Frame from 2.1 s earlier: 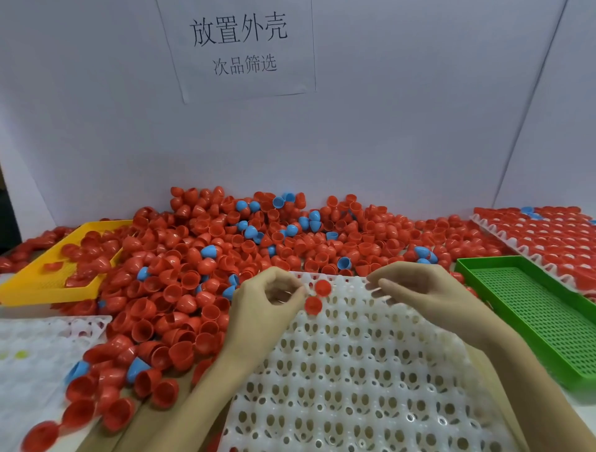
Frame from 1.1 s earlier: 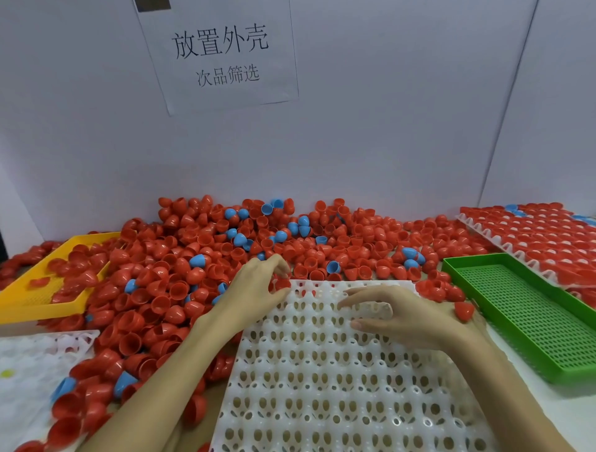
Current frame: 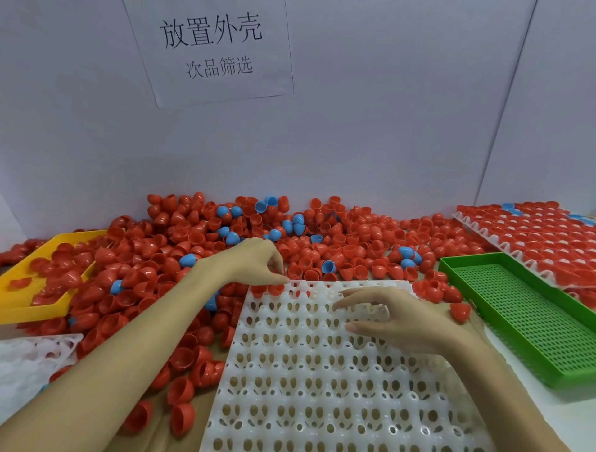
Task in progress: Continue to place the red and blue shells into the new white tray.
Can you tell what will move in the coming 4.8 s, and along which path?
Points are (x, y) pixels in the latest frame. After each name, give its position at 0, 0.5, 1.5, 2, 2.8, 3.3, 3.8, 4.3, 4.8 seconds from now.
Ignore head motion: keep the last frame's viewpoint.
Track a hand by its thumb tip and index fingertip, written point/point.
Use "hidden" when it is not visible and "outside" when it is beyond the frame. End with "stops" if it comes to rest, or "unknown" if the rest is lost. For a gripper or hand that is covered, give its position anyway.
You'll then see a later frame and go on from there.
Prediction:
red plastic half shell: hidden hidden hidden (307, 310) (313, 305) (299, 312) (299, 279) (295, 289) (295, 289)
red plastic half shell: hidden hidden hidden (323, 292) (340, 301) hidden hidden hidden hidden
left hand: (289, 277)/(284, 279) (275, 271)/(286, 267) (281, 247)/(280, 252) (325, 315)/(313, 303) (321, 309)/(316, 296) (299, 306)/(300, 301) (299, 266)/(302, 261) (296, 261)/(301, 262) (314, 262)/(310, 248)
right hand: (346, 325)/(335, 305) (345, 325)/(333, 305) (344, 324)/(334, 304) (344, 325)/(332, 302) (339, 306)/(335, 295) (344, 298)/(332, 282) (356, 289)/(347, 294) (348, 310)/(345, 302) (348, 305)/(344, 303)

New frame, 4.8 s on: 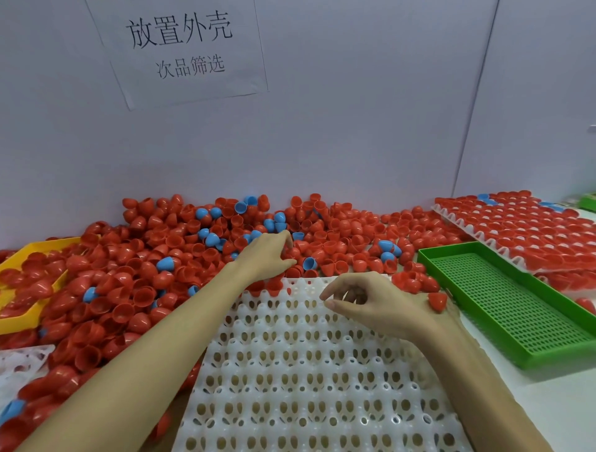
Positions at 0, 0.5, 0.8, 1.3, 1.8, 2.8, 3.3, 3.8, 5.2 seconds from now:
red plastic half shell: hidden hidden hidden hidden hidden (288, 328) (256, 288) hidden hidden
red plastic half shell: hidden hidden hidden hidden hidden (262, 328) (219, 308) (217, 308) (297, 289)
left hand: (294, 259)/(291, 246) (223, 245)/(221, 230) (298, 254)/(298, 241) (257, 216)/(259, 214) (220, 226)/(201, 219) (261, 279)/(284, 295) (209, 258)/(232, 280) (185, 253)/(231, 277) (282, 300)/(281, 288)
right hand: (327, 300)/(323, 298) (328, 298)/(323, 300) (329, 299)/(324, 300) (330, 298)/(324, 301) (330, 298)/(322, 301) (290, 339)/(281, 320) (266, 268)/(260, 266) (223, 301)/(221, 296) (302, 287)/(297, 283)

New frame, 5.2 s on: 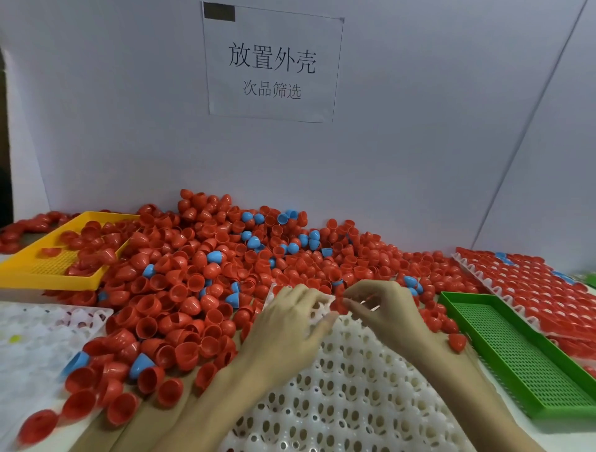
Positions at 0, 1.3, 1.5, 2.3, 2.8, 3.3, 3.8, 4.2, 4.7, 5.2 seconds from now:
red plastic half shell: hidden hidden hidden hidden (354, 325) (367, 318) (353, 317) (342, 316) (329, 315) (325, 323)
red plastic half shell: hidden hidden hidden hidden (332, 334) (328, 321) (311, 303) hidden hidden hidden
left hand: (337, 311)/(331, 300) (355, 336)/(353, 318) (250, 281)/(244, 272) (227, 272)/(226, 245) (356, 332)/(356, 311) (344, 327)/(337, 309) (326, 312)/(311, 293) (325, 314)/(312, 267) (327, 297)/(324, 303) (318, 289)/(319, 288)
right hand: (345, 303)/(341, 299) (408, 287)/(388, 287) (409, 288)/(390, 288) (402, 289)/(384, 294) (374, 340)/(355, 302) (374, 312)/(359, 315) (316, 251)/(308, 235) (317, 298)/(309, 284) (337, 312)/(338, 297) (332, 318)/(326, 300)

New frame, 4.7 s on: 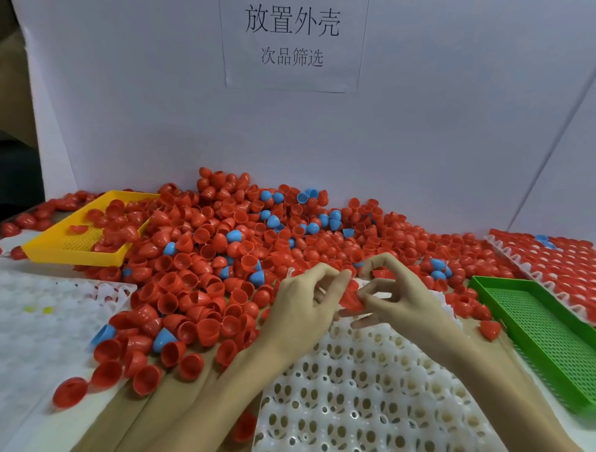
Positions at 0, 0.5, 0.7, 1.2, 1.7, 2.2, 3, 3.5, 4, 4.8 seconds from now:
red plastic half shell: (352, 296) (347, 305) (348, 304) (383, 274) (369, 289) stops
red plastic half shell: hidden hidden hidden hidden hidden hidden hidden (389, 289) (389, 289) (394, 306)
red plastic half shell: hidden hidden hidden hidden hidden hidden hidden (379, 311) (371, 305) (371, 298)
left hand: (351, 278)/(347, 284) (341, 269)/(342, 268) (342, 270)/(342, 267) (360, 320)/(354, 311) (361, 321)/(355, 314) (361, 321)/(355, 321) (361, 256)/(355, 245) (383, 283)/(391, 276) (379, 285)/(375, 281) (360, 264)/(373, 289)
right hand: (360, 293)/(362, 278) (355, 299)/(349, 281) (359, 302)/(348, 281) (388, 266)/(378, 259) (385, 274)/(377, 276) (415, 277)/(402, 288) (415, 278)/(405, 292) (414, 279)/(403, 292) (405, 287)/(394, 273) (391, 304)/(385, 294)

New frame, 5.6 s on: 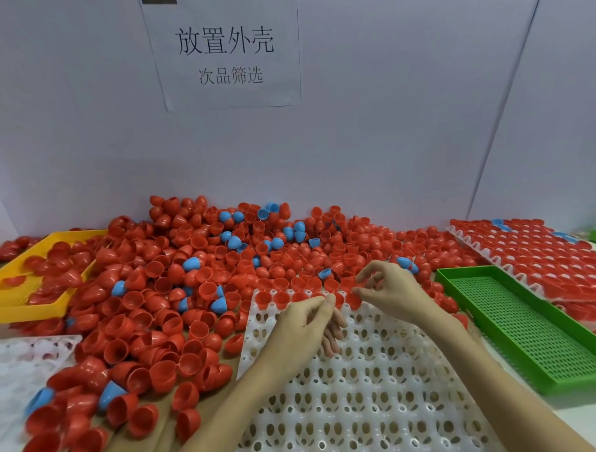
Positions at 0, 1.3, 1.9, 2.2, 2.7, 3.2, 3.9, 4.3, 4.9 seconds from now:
red plastic half shell: hidden hidden (341, 299) (353, 312) (352, 316) (370, 297) (371, 303) stops
left hand: (331, 293)/(341, 324) (342, 256)/(338, 265) (343, 310)/(342, 288) (343, 310)/(329, 266) (336, 302)/(327, 274) (350, 331)/(350, 335) (339, 293)/(341, 300) (286, 259)/(285, 256) (304, 261)/(302, 252)
right hand: (352, 287)/(358, 281) (381, 279)/(375, 287) (365, 290)/(347, 285) (358, 320)/(346, 298) (359, 320)/(341, 295) (368, 300)/(364, 281) (381, 285)/(372, 288) stops

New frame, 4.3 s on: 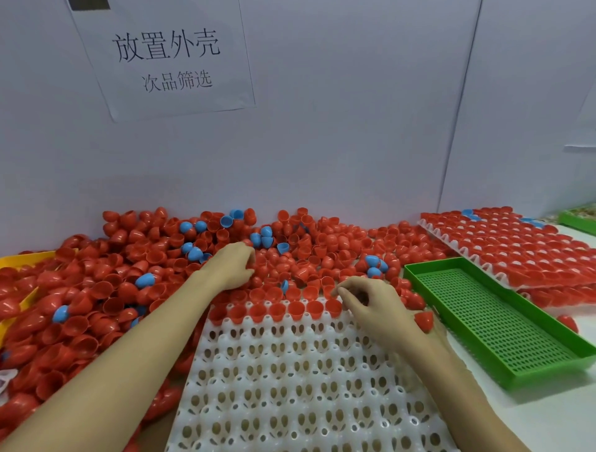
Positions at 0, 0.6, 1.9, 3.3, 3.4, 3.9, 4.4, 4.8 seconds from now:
left hand: (250, 267)/(249, 264) (258, 269)/(256, 260) (252, 299)/(251, 291) (243, 306)/(233, 311) (239, 304)/(237, 301) (241, 309)/(252, 302) (242, 306)/(240, 282) (257, 303)/(240, 290)
right hand: (343, 289)/(333, 293) (342, 290)/(332, 295) (341, 281)/(364, 227) (337, 288)/(334, 276) stops

